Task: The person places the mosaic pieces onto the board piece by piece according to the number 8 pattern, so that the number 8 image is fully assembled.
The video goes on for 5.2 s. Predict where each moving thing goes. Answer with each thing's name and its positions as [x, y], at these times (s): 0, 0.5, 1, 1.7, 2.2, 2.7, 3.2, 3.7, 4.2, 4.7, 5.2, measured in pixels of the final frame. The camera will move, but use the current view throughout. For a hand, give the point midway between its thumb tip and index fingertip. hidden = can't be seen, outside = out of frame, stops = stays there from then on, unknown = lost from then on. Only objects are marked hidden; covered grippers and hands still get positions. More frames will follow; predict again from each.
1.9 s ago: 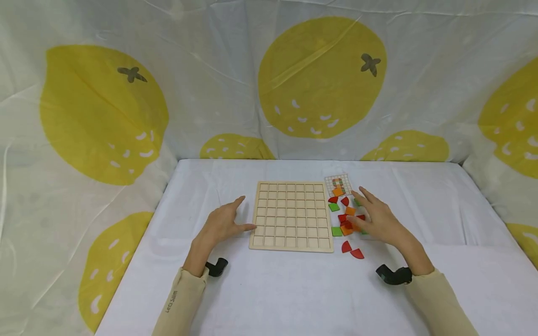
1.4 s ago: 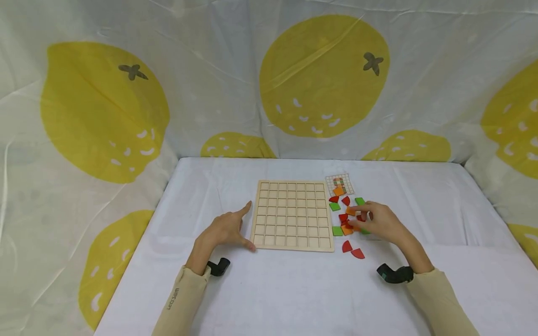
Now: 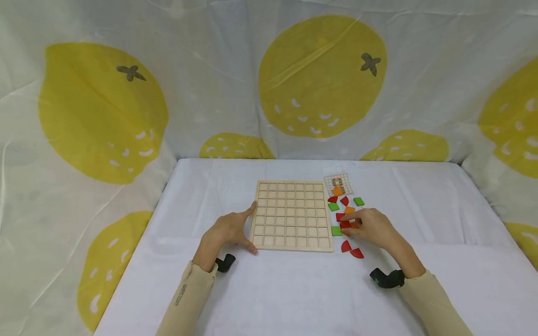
red quarter-circle mosaic piece: [345, 224] [346, 223] [344, 222] [339, 221] [339, 221] [339, 221] [339, 221] [339, 221] [339, 221] [337, 216] [319, 200]
left hand: [251, 226] [250, 224] [250, 224] [251, 213] [252, 215] stops
right hand: [338, 227] [343, 227] [342, 226] [339, 225] [338, 225] [338, 226] [335, 224] [334, 225] [333, 224] [329, 218] [313, 204]

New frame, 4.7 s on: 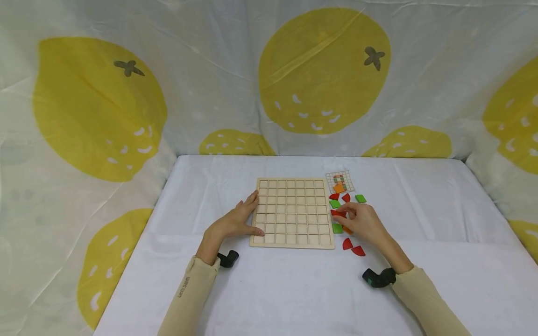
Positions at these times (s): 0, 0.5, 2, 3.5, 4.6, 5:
red quarter-circle mosaic piece: [338, 214] [320, 198] [300, 191] stops
orange square mosaic piece: [350, 207] [350, 207] [350, 207] [348, 208] [307, 196] [294, 193]
right hand: [330, 216] [314, 201] [294, 192] [346, 209] [304, 196] [291, 192]

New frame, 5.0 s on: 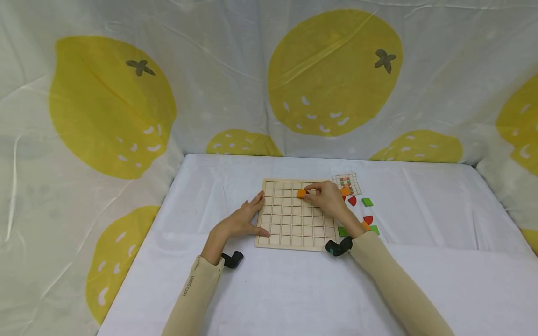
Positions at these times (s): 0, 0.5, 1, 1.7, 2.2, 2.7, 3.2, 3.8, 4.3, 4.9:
red quarter-circle mosaic piece: [341, 199] [341, 199] [341, 199] hidden hidden [341, 199] [340, 200] [332, 195] [297, 194] [288, 192]
right hand: [298, 193] [296, 193] [292, 192] [298, 192] [330, 197] [339, 200] [338, 201] [328, 197] [291, 195] [283, 193]

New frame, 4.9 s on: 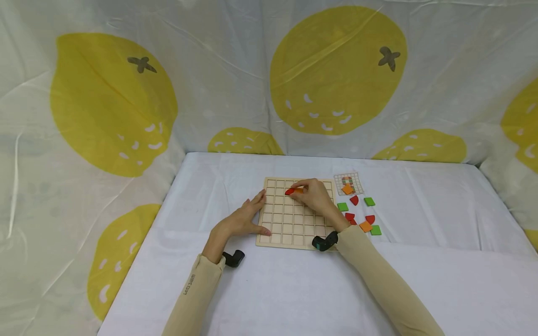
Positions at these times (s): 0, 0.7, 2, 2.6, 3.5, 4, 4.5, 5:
right hand: [285, 191] [284, 191] [348, 198] [352, 201] [364, 201] stops

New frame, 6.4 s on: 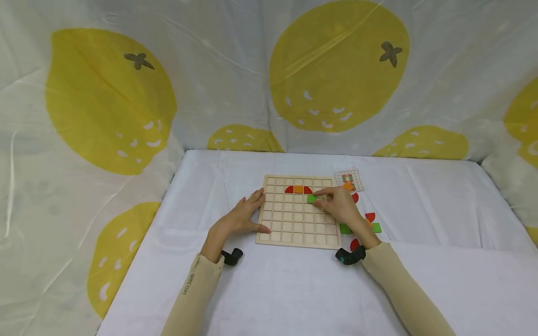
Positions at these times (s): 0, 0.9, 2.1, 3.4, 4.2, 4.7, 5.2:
right hand: [308, 199] [306, 198] [328, 195] [353, 200] [351, 204] stops

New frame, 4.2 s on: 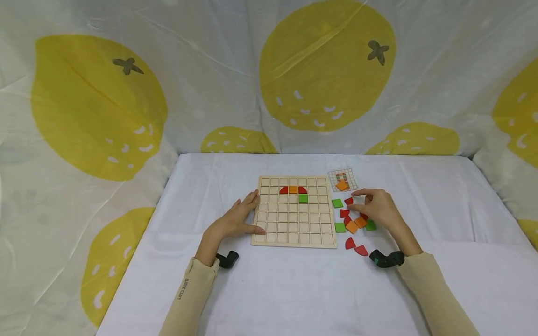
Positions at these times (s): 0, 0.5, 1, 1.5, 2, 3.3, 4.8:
red quarter-circle mosaic piece: [349, 201] [350, 203] [349, 204] [330, 206] [305, 209] stops
right hand: [345, 202] [346, 206] [346, 206] [325, 209] [299, 211] [298, 208] [325, 201]

